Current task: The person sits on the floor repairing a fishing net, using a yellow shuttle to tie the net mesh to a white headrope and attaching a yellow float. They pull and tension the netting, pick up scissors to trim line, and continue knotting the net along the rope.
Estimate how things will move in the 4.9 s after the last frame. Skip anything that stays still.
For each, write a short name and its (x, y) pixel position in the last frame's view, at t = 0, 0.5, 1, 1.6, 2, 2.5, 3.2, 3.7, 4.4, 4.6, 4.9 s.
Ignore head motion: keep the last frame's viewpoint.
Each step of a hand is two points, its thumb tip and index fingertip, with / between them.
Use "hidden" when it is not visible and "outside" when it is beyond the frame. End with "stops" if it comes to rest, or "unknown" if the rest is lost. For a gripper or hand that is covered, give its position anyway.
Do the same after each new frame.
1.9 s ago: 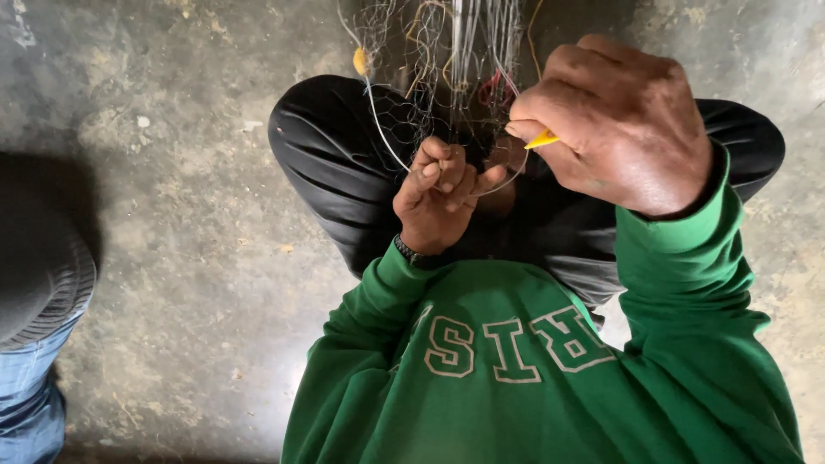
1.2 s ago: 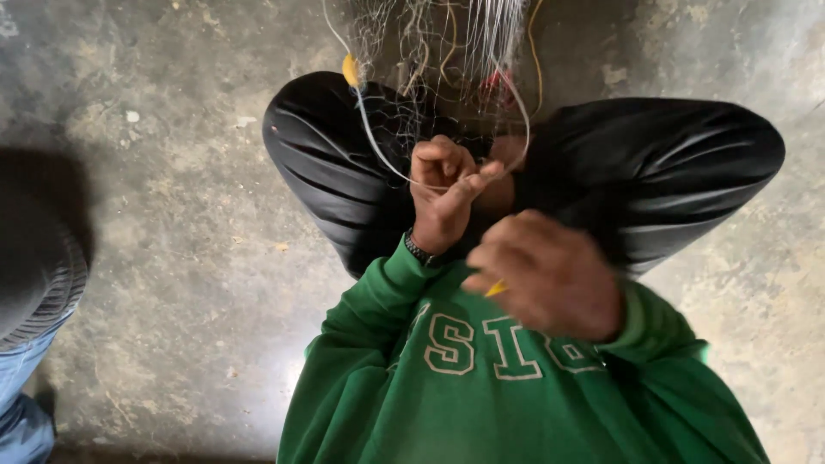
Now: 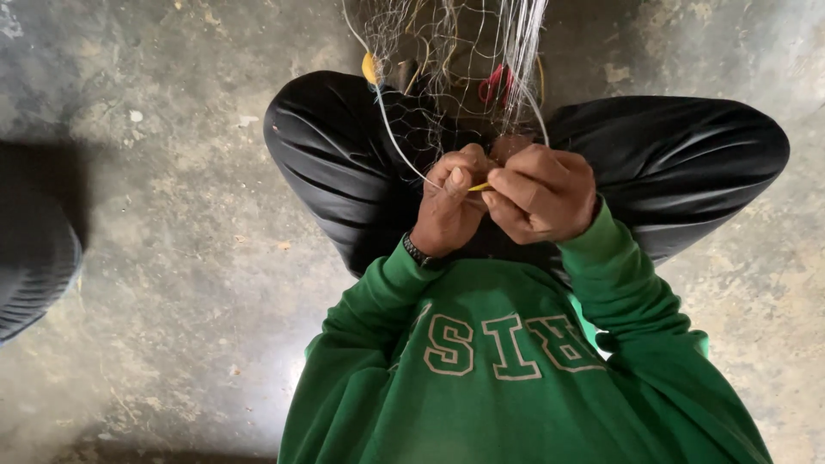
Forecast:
yellow netting shuttle: (481, 187) (509, 170) (514, 172) (480, 242) (470, 321) (501, 383) (463, 299) (779, 451) (548, 234) (534, 235) (521, 229)
fishing net: (458, 71) (468, 66) (471, 68) (471, 70) (466, 73) (464, 76) (460, 78) (463, 72) (473, 46) (481, 47) (482, 51)
white headrope: (419, 174) (428, 171) (430, 175) (430, 174) (428, 174) (423, 172) (418, 175) (421, 173) (482, 214) (475, 217) (464, 213)
yellow float: (370, 68) (378, 61) (381, 67) (382, 62) (376, 64) (372, 65) (369, 67) (370, 65) (385, 76) (363, 76) (351, 75)
left hand: (457, 171)/(472, 176) (472, 169)/(486, 176) (472, 169)/(482, 179) (476, 168)/(484, 178) (477, 173)/(473, 171) (475, 167)/(469, 160) (466, 175)/(462, 156) (474, 177)/(472, 154) (441, 178)/(444, 181) (431, 172)/(432, 174) (404, 173)/(405, 180)
right hand: (493, 182)/(490, 180) (475, 175)/(469, 198) (510, 199)/(483, 205) (478, 272)/(468, 273) (470, 317)/(463, 311) (506, 367)/(499, 367) (471, 305)/(462, 303) (761, 403)/(730, 435) (543, 237)/(537, 240) (531, 239)/(525, 239) (512, 236)/(518, 234)

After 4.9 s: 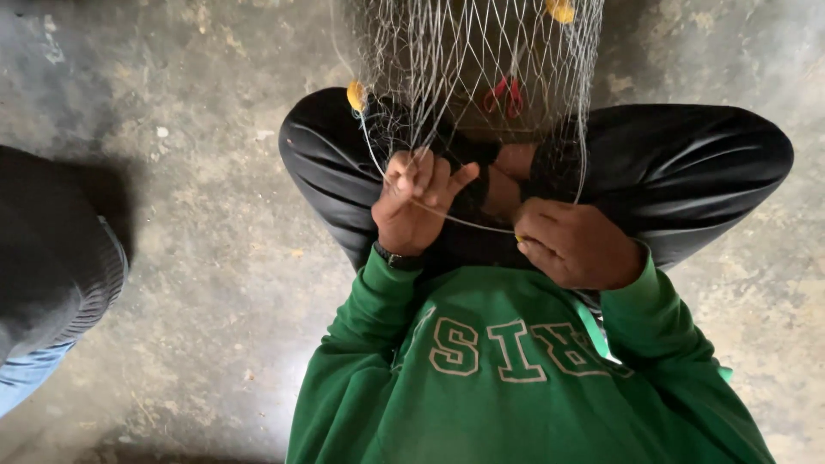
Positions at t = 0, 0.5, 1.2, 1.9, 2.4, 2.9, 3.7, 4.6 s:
yellow netting shuttle: (520, 237) (505, 256) (534, 190) (503, 186) (479, 277) (425, 363) (495, 201) (498, 173)
fishing net: (477, 71) (460, 76) (461, 83) (463, 90) (471, 89) (457, 101) (437, 107) (461, 104)
white headrope: (464, 222) (459, 246) (404, 190) (414, 176) (424, 175) (425, 192) (402, 211) (421, 195)
yellow float: (356, 95) (364, 108) (372, 116) (384, 105) (390, 98) (374, 110) (352, 122) (362, 91)
left hand: (405, 185)/(407, 191) (391, 193)/(393, 192) (426, 206)/(425, 208) (438, 187)/(434, 194) (452, 179)/(455, 172) (474, 182)/(450, 150) (484, 216)/(459, 189) (480, 216)/(460, 201)
right hand: (511, 244)/(517, 242) (500, 260)/(494, 252) (571, 197)/(557, 193) (521, 170)/(542, 187) (463, 321)/(455, 302) (424, 356)/(421, 337) (486, 207)/(487, 207) (507, 172)/(523, 182)

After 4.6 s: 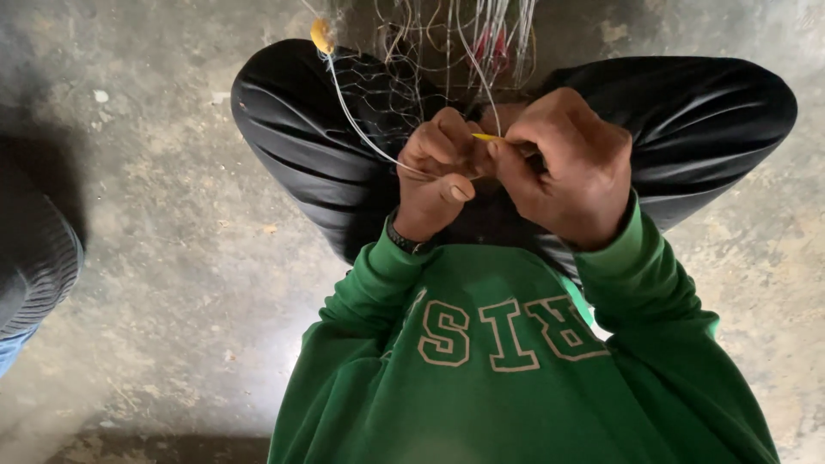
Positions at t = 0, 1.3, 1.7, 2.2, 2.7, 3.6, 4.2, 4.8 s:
yellow netting shuttle: (487, 137) (468, 277) (472, 141) (466, 181) (538, 276) (505, 333) hidden hidden
fishing net: (445, 52) (435, 39) (432, 41) (460, 22) (429, 45) stops
white headrope: (400, 164) (405, 150) (391, 157) (426, 136) (415, 157) (400, 154) stops
yellow float: (322, 35) (332, 18) (312, 37) (358, 22) (312, 19) (317, 20) (337, 22) (333, 36)
left hand: (468, 187)/(445, 170) (408, 171)/(437, 136) (475, 200)/(448, 160) (470, 126)/(483, 153) (419, 135)/(428, 143) (446, 145)/(427, 132) (412, 159)/(436, 141) (420, 155)/(456, 151)
right hand: (498, 135)/(517, 146) (472, 252)/(461, 232) (470, 138)/(484, 136) (463, 173)/(465, 168) (522, 277)/(514, 274) (496, 328)/(492, 319) (495, 199)/(491, 202) (476, 135)/(457, 112)

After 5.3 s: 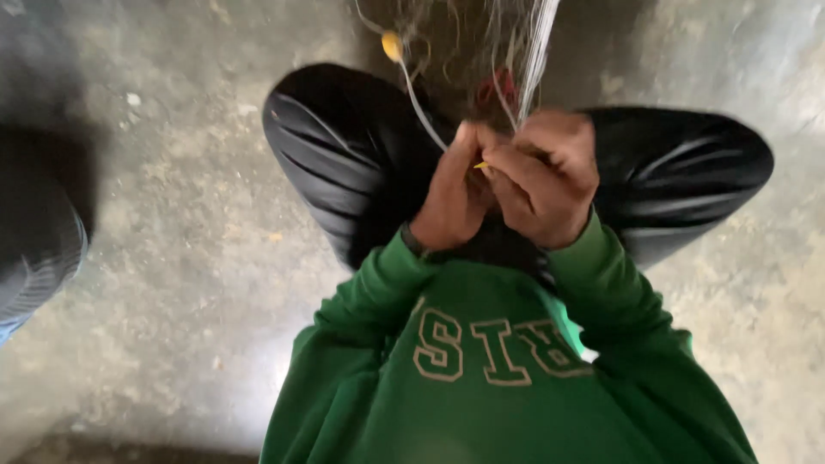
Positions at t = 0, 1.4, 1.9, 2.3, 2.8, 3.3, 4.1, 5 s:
yellow netting shuttle: (483, 166) (589, 244) (575, 264) (478, 294) (517, 259) (519, 261) (486, 201) (567, 304)
fishing net: (483, 58) (509, 103) (506, 119) (468, 118) (479, 102) (478, 110) (442, 112) (440, 102)
white headrope: (438, 142) (447, 195) (512, 242) (435, 269) (449, 230) (465, 251) (384, 188) (398, 207)
yellow float: (392, 46) (426, 82) (370, 108) (314, 68) (332, 91) (373, 79) (353, 87) (344, 98)
left hand: (457, 133)/(491, 158) (500, 214)/(502, 183) (457, 209)/(452, 197) (427, 212)/(424, 202) (381, 177)/(385, 173) (384, 213)/(396, 198) (418, 204)/(423, 191) (451, 216)/(433, 192)
right hand: (490, 159)/(489, 153) (589, 259)/(580, 251) (568, 266)/(560, 255) (477, 293)/(478, 283) (512, 263)/(513, 255) (520, 262)/(519, 256) (509, 197)/(501, 197) (585, 305)/(588, 316)

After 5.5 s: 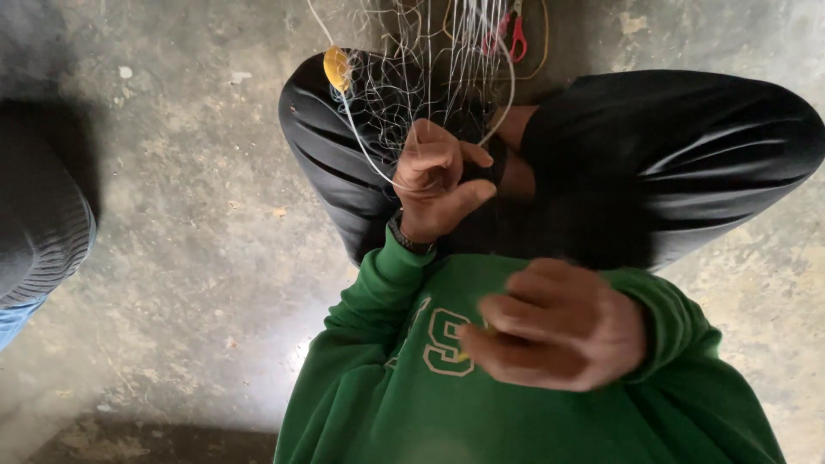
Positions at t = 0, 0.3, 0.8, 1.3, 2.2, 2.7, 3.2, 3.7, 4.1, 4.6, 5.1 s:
yellow netting shuttle: (467, 352) (452, 316) (468, 221) (486, 120) (647, 145) (658, 294) (496, 309) (485, 141) (476, 171) (459, 195) (549, 267)
fishing net: (432, 64) (425, 66) (427, 63) (432, 63) (424, 59) (426, 65) (428, 62) (431, 67) (449, 64) (456, 64) (442, 43)
white headrope: (397, 184) (390, 184) (385, 167) (395, 159) (401, 152) (404, 156) (423, 163) (414, 174) (413, 161) (421, 155) (418, 161)
yellow float: (336, 68) (342, 60) (329, 46) (335, 35) (333, 42) (337, 45) (340, 49) (344, 59) (351, 40) (360, 39) (340, 40)
left hand: (488, 186)/(453, 165) (468, 173)/(460, 163) (454, 156)/(461, 152) (445, 147)/(457, 131) (483, 141)/(452, 112) (472, 126)/(430, 110) (492, 149)/(443, 123) (482, 176)/(443, 141) (459, 180)/(468, 170) (479, 162)/(491, 159) (471, 150)/(458, 139)
right hand: (473, 348)/(471, 335) (469, 309)/(458, 302) (486, 263)/(475, 267) (520, 115)/(498, 109) (676, 156)/(660, 141) (622, 306)/(614, 274) (508, 296)/(498, 294) (489, 139)/(501, 145) (475, 167)/(487, 159) (471, 186)/(479, 191) (538, 291)/(548, 278)

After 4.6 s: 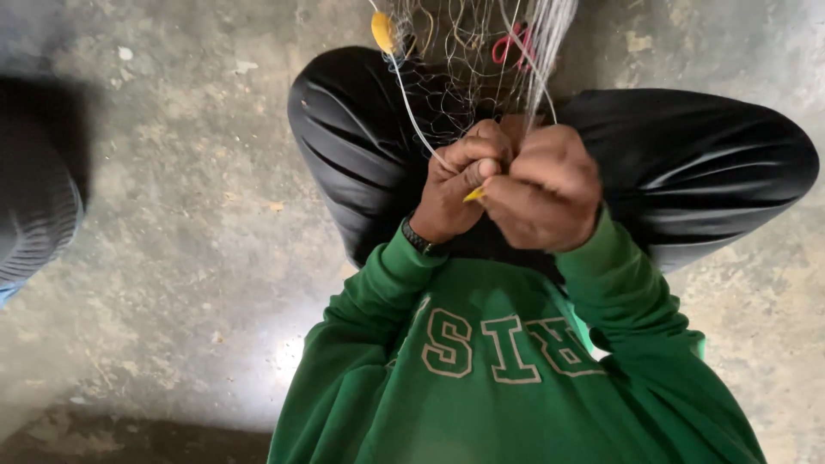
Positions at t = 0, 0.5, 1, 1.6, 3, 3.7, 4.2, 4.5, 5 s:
yellow netting shuttle: (474, 195) (563, 271) (640, 330) (497, 342) (502, 156) (488, 297) (506, 136) (503, 133) (504, 141)
fishing net: (477, 64) (466, 42) (450, 47) (458, 47) (488, 51) (461, 44) (469, 42) (466, 47) (492, 22)
white headrope: (434, 153) (432, 159) (418, 154) (446, 150) (451, 139) (453, 140) (451, 144) (450, 152) (430, 110)
yellow float: (383, 32) (363, 31) (347, 14) (372, 9) (401, 8) (362, 18) (360, 20) (352, 27) outside
left hand: (492, 164)/(505, 161) (486, 152)/(475, 140) (469, 146)/(450, 119) (511, 161)/(466, 118) (490, 131)/(503, 125) (487, 168)/(467, 105) (471, 183)/(472, 116) (475, 189)/(480, 124) (461, 87)/(519, 128)
right hand: (487, 187)/(494, 193) (551, 294)/(562, 282) (663, 354)/(647, 340) (506, 333)/(509, 322) (478, 204)/(500, 207) (470, 321)/(470, 314) (532, 142)/(519, 133) (520, 134)/(523, 132) (502, 148)/(505, 115)

